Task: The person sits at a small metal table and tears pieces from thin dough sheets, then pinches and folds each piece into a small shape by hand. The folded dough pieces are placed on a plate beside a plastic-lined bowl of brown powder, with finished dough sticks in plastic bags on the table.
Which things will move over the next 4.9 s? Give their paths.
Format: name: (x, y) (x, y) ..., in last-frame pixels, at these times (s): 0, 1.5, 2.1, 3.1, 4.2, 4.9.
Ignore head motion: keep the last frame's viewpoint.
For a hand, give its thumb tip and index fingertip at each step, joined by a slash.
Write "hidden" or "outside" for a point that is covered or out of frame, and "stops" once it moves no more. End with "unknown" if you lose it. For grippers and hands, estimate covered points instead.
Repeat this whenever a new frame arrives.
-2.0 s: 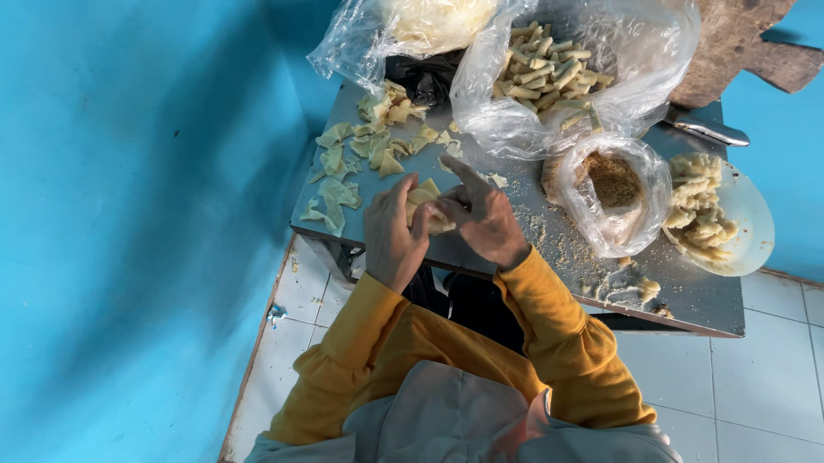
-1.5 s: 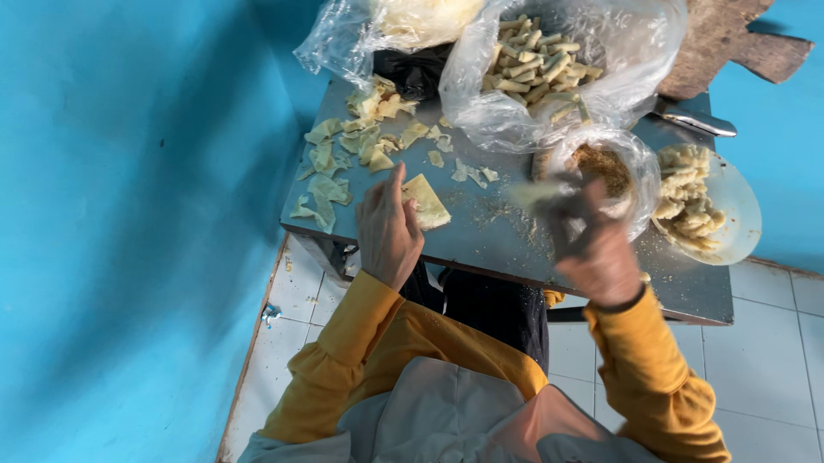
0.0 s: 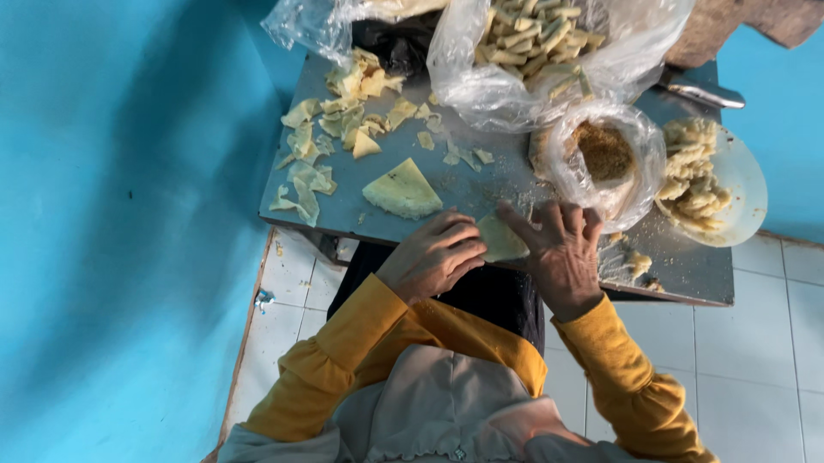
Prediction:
left hand: (479, 264)/(481, 250) (481, 259)/(481, 250) (480, 259)/(478, 244) (479, 250)/(473, 251) (486, 234)/(484, 233) (489, 223)/(481, 216)
right hand: (512, 249)/(503, 208) (530, 265)/(507, 254) (588, 161)/(610, 140) (526, 258)/(520, 233) (504, 235)/(515, 179) (512, 226)/(508, 176)

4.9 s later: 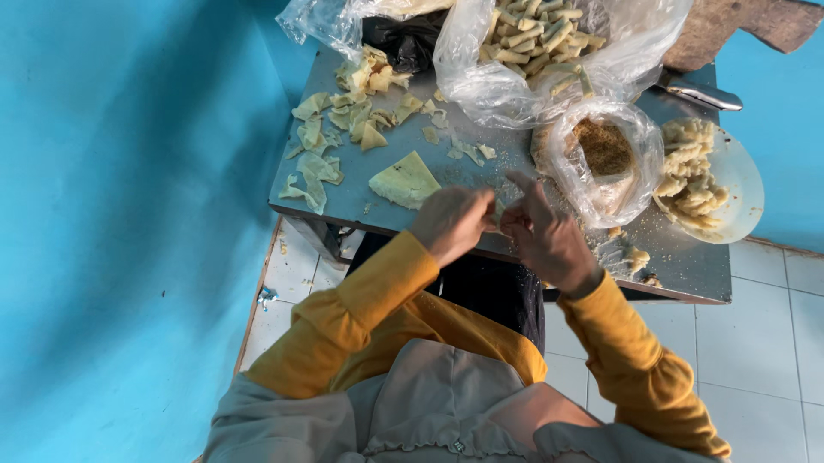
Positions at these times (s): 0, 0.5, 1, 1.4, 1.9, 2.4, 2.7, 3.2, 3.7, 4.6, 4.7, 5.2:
thin dough wrapper: (496, 220) (499, 223) (500, 219) (500, 198) hidden hidden hidden hidden hidden hidden hidden hidden
thin dough wrapper: hidden hidden hidden hidden hidden hidden (502, 152) (475, 205) (474, 213) (474, 214) (485, 214) (504, 220)
thin dough wrapper: hidden hidden hidden hidden hidden hidden hidden hidden (527, 209) (437, 147) stops
left hand: (490, 219)/(483, 212) (478, 226)/(485, 210) (482, 249)/(473, 233) (456, 182)/(448, 137) (386, 193)/(396, 159) (399, 189)/(387, 151) (402, 187)/(397, 154) (464, 207)/(476, 204) (449, 193)/(455, 219) (448, 217)/(465, 199) (462, 219)/(476, 193) (500, 237)/(498, 201)
right hand: (513, 222)/(510, 172) (511, 216)/(520, 164) (509, 233)/(516, 195) (516, 210)/(513, 164) (422, 199)/(421, 138) (435, 175)/(434, 136) (537, 144)/(548, 110) (493, 234)/(521, 194) (550, 210)/(559, 188) (488, 229)/(514, 179) (486, 240)/(512, 195) (512, 241)/(532, 203)

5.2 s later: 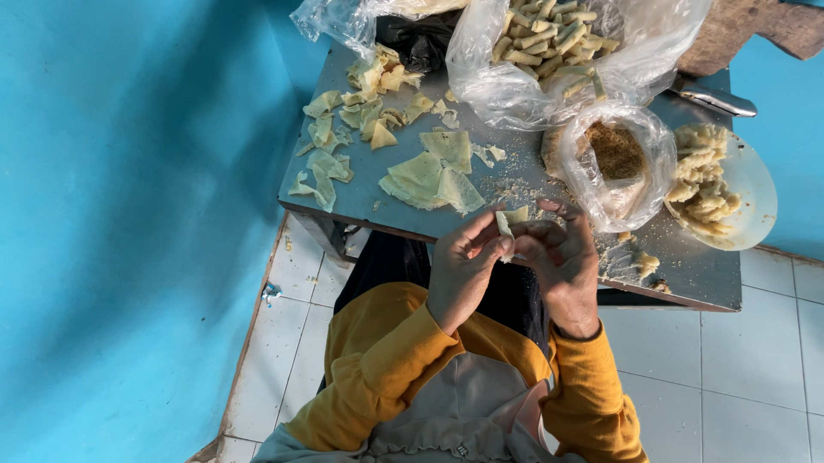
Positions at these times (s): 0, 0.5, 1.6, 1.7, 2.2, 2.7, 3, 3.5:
thin dough wrapper: (512, 223) (530, 242) (519, 253) (518, 252) (516, 255) stops
left hand: (508, 239)/(507, 203) (520, 250)/(511, 212) (517, 252)/(518, 241) (510, 252)/(516, 239) (510, 253)/(514, 240) (518, 259)/(515, 243) (511, 254)/(503, 243) (510, 255)/(502, 241)
right hand: (520, 243)/(541, 206) (548, 239)/(552, 207) (532, 258)/(575, 212) (532, 258)/(574, 213) (529, 260)/(565, 217) (527, 261)/(565, 223) (529, 264)/(562, 225) (536, 268)/(565, 229)

